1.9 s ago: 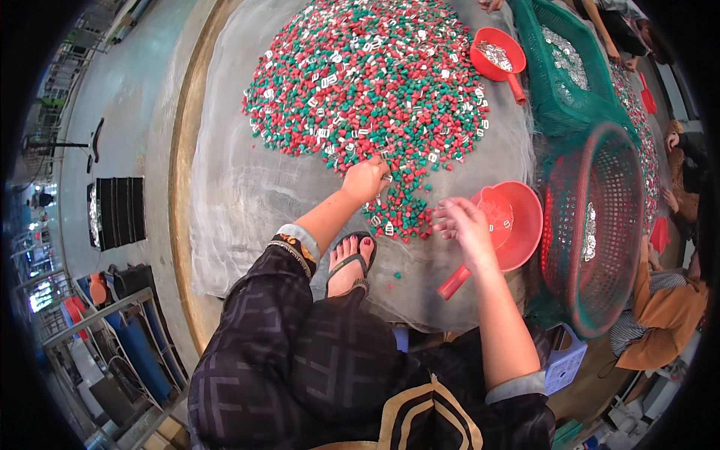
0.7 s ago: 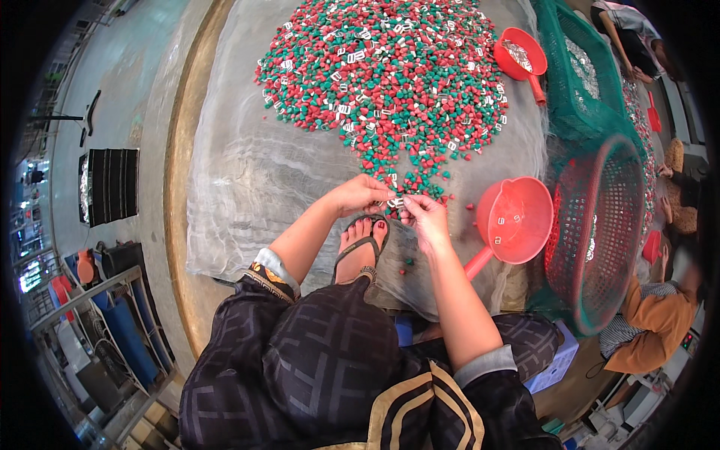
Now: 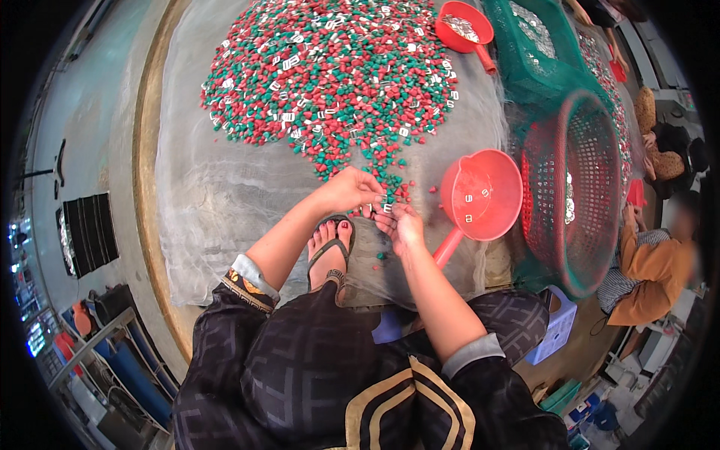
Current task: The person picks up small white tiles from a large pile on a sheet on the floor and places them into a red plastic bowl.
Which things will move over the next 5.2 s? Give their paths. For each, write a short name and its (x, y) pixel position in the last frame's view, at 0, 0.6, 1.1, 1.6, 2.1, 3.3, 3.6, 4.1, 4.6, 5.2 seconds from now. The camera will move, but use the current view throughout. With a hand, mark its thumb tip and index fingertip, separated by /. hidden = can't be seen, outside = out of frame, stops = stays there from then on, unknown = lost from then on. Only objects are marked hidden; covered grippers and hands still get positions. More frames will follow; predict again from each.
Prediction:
small white buckle tile: (388, 208) (393, 208) (392, 206) (393, 208) (402, 219) hidden hidden hidden hidden hidden
small white buckle tile: hidden (395, 183) (373, 189) hidden hidden hidden hidden hidden hidden hidden
small white buckle tile: (368, 204) (368, 204) (368, 204) (368, 204) (368, 204) (386, 216) (390, 219) (386, 218) (383, 218) (387, 197)
left hand: (379, 199)/(380, 198) (398, 154)/(410, 169) (375, 186)/(382, 180) (473, 68)/(464, 49) (361, 198)/(362, 190) (368, 201)/(361, 197) (378, 205)/(382, 197) (328, 187)/(327, 177) (342, 176)/(338, 170) (344, 179)/(343, 175)
right hand: (393, 206)/(390, 204) (399, 205)/(394, 203) (406, 200)/(393, 201) (406, 201)/(396, 202) (413, 201)/(398, 207) (467, 92)/(456, 96) (397, 190)/(387, 206) (380, 207)/(377, 220) (389, 195)/(376, 201) (397, 175)/(381, 180)

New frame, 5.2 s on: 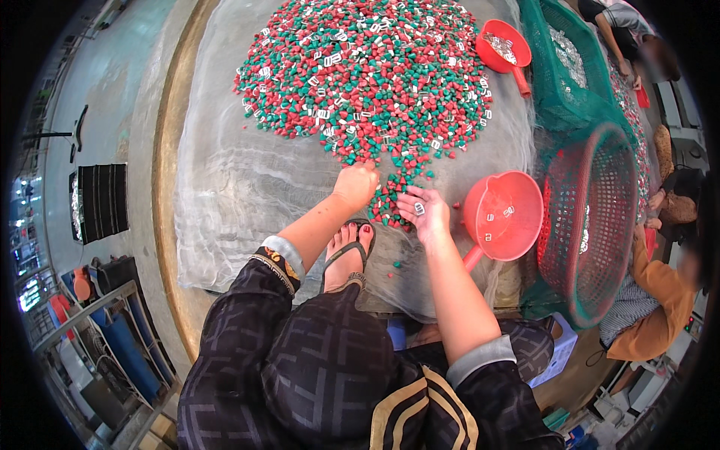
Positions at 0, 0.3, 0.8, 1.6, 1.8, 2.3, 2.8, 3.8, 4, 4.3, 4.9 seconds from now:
small white buckle tile: (419, 208) hidden hidden hidden (483, 246) (532, 247) hidden hidden hidden hidden hidden
left hand: (370, 183)/(370, 179) (373, 183)/(372, 178) (389, 189)/(388, 184) (427, 144)/(423, 144) (431, 144)/(431, 145) (486, 188)/(490, 186) (466, 221)/(478, 213) (396, 215)/(405, 192) (374, 200)/(379, 184) (316, 196)/(314, 193) (362, 182)/(371, 167)
right hand: (424, 186)/(407, 188) (400, 195)/(405, 197) (402, 196)/(407, 195) (438, 220)/(421, 224) (509, 221)/(475, 215) (564, 240)/(541, 214) (610, 276)/(593, 260) (447, 227)/(466, 217) (423, 237)/(431, 208) (381, 222)/(370, 209) (438, 227)/(446, 227)

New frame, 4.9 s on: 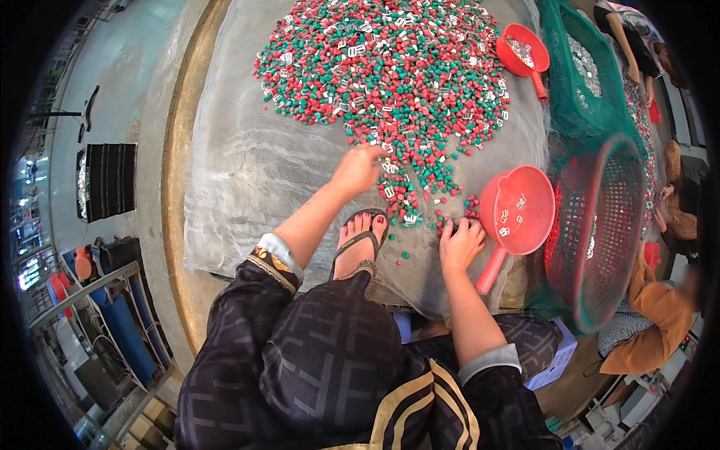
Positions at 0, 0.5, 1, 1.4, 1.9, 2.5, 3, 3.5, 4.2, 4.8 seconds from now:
small white buckle tile: (411, 217) (411, 217) (408, 212) (412, 214) (418, 218) (416, 214) (412, 212) (396, 204) (410, 210) hidden
left hand: (377, 173)/(387, 159) (378, 195)/(376, 182) (372, 177)/(368, 176) (377, 170)/(376, 161) (408, 207)/(409, 202) (367, 178)/(366, 172) (371, 185)/(371, 178) (373, 163)/(388, 183) (373, 186)/(369, 179) (377, 168)/(373, 161)
right hand: (449, 223)/(458, 224) (411, 225)/(423, 209) (406, 217)/(413, 208) (420, 208)/(419, 206) (435, 210)/(422, 213) (415, 220)/(421, 212) (413, 215)/(414, 214) (397, 207)/(396, 203) (419, 206)/(408, 210) (425, 206)/(417, 221)

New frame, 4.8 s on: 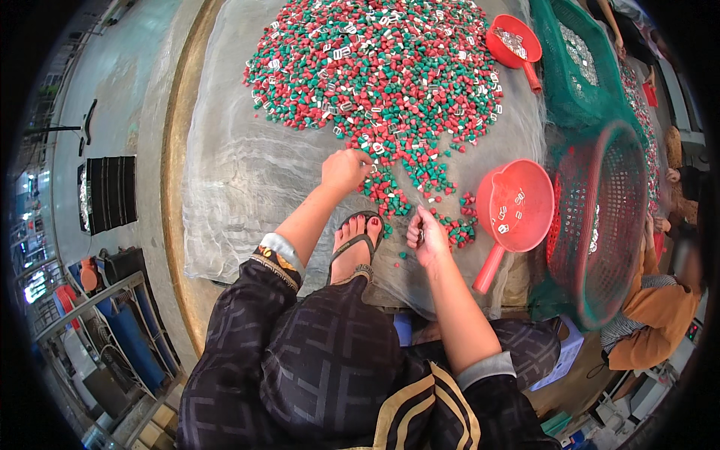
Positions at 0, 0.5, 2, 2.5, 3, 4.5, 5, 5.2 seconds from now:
small white buckle tile: hidden hidden (443, 215) hidden hidden hidden (428, 225) (425, 224)
small white buckle tile: hidden hidden hidden hidden hidden (337, 132) (363, 149) (404, 192)
left hand: (371, 170)/(367, 163) (375, 168)/(372, 166) (400, 169)/(400, 169) (359, 185)/(362, 178) (378, 181)/(375, 177) (340, 139)/(330, 130) (356, 144)/(353, 146) (400, 186)/(400, 189)
right hand: (422, 206)/(413, 221) (422, 204)/(408, 215) (468, 187)/(437, 186) (399, 216)/(398, 205) (417, 206)/(423, 198) (423, 212)/(419, 213) (460, 194)/(418, 193) (449, 195)/(415, 195)

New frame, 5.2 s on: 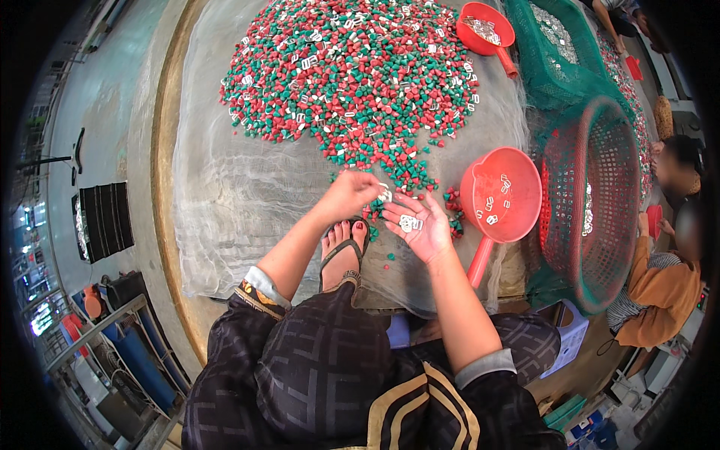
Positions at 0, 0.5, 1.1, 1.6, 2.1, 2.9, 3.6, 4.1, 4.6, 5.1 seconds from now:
small white buckle tile: (409, 224) (413, 220) (440, 215) (493, 223) hidden hidden hidden hidden hidden hidden
small white buckle tile: (385, 193) (403, 205) (428, 197) (452, 189) (417, 202) hidden hidden hidden hidden hidden
left hand: (379, 188)/(380, 191) (397, 208)/(403, 196) (441, 205)/(449, 196) (458, 135)/(481, 163) (423, 164)/(438, 174) (475, 0)/(465, 16) (295, 233)/(291, 216) (293, 234)/(289, 229) (270, 242)/(271, 238) (392, 175)/(392, 165)
right hand: (430, 192)/(396, 196) (415, 198)/(403, 191) (450, 192)/(444, 187) (517, 205)/(507, 211) (636, 231)/(618, 224) (608, 219)/(597, 209) (571, 215)/(570, 206) (401, 256)/(404, 233) (381, 306)/(372, 283) (412, 197)/(405, 195)

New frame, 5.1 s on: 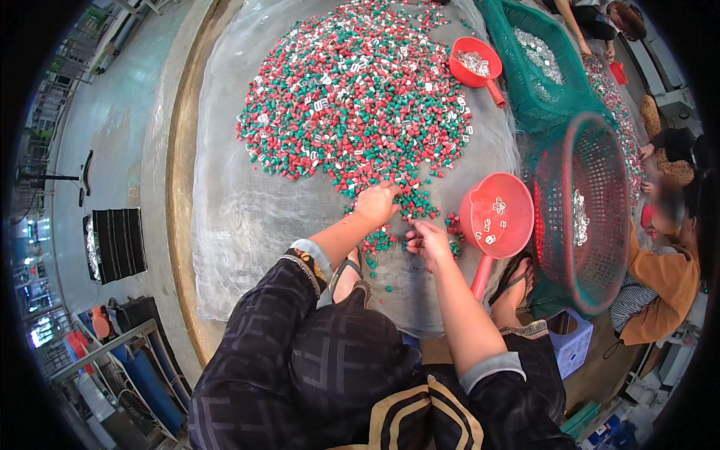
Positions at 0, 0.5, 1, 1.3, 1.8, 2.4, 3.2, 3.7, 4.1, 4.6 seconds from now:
small white buckle tile: hidden hidden hidden (388, 212) (409, 213) (441, 213) (424, 186) (422, 191) (469, 95) hidden
small white buckle tile: hidden hidden hidden (412, 217) (413, 216) (449, 204) (505, 184) (497, 203) hidden hidden
left hand: (395, 206)/(395, 196) (388, 205)/(392, 195) (382, 196)/(401, 187) (359, 202)/(366, 195) (381, 213)/(381, 208) (433, 205)/(430, 203) (416, 182)/(413, 183) (413, 187)/(410, 189) (461, 97)/(457, 103) (368, 162)/(366, 164)
right hand: (414, 224)/(408, 222) (415, 214)/(402, 217) (434, 217)/(425, 219) (424, 219)/(422, 220) (415, 223)/(417, 212) (409, 215)/(413, 213) (507, 186)/(503, 188) (513, 202)/(500, 193) (504, 194)/(512, 195) (443, 194)/(444, 186)

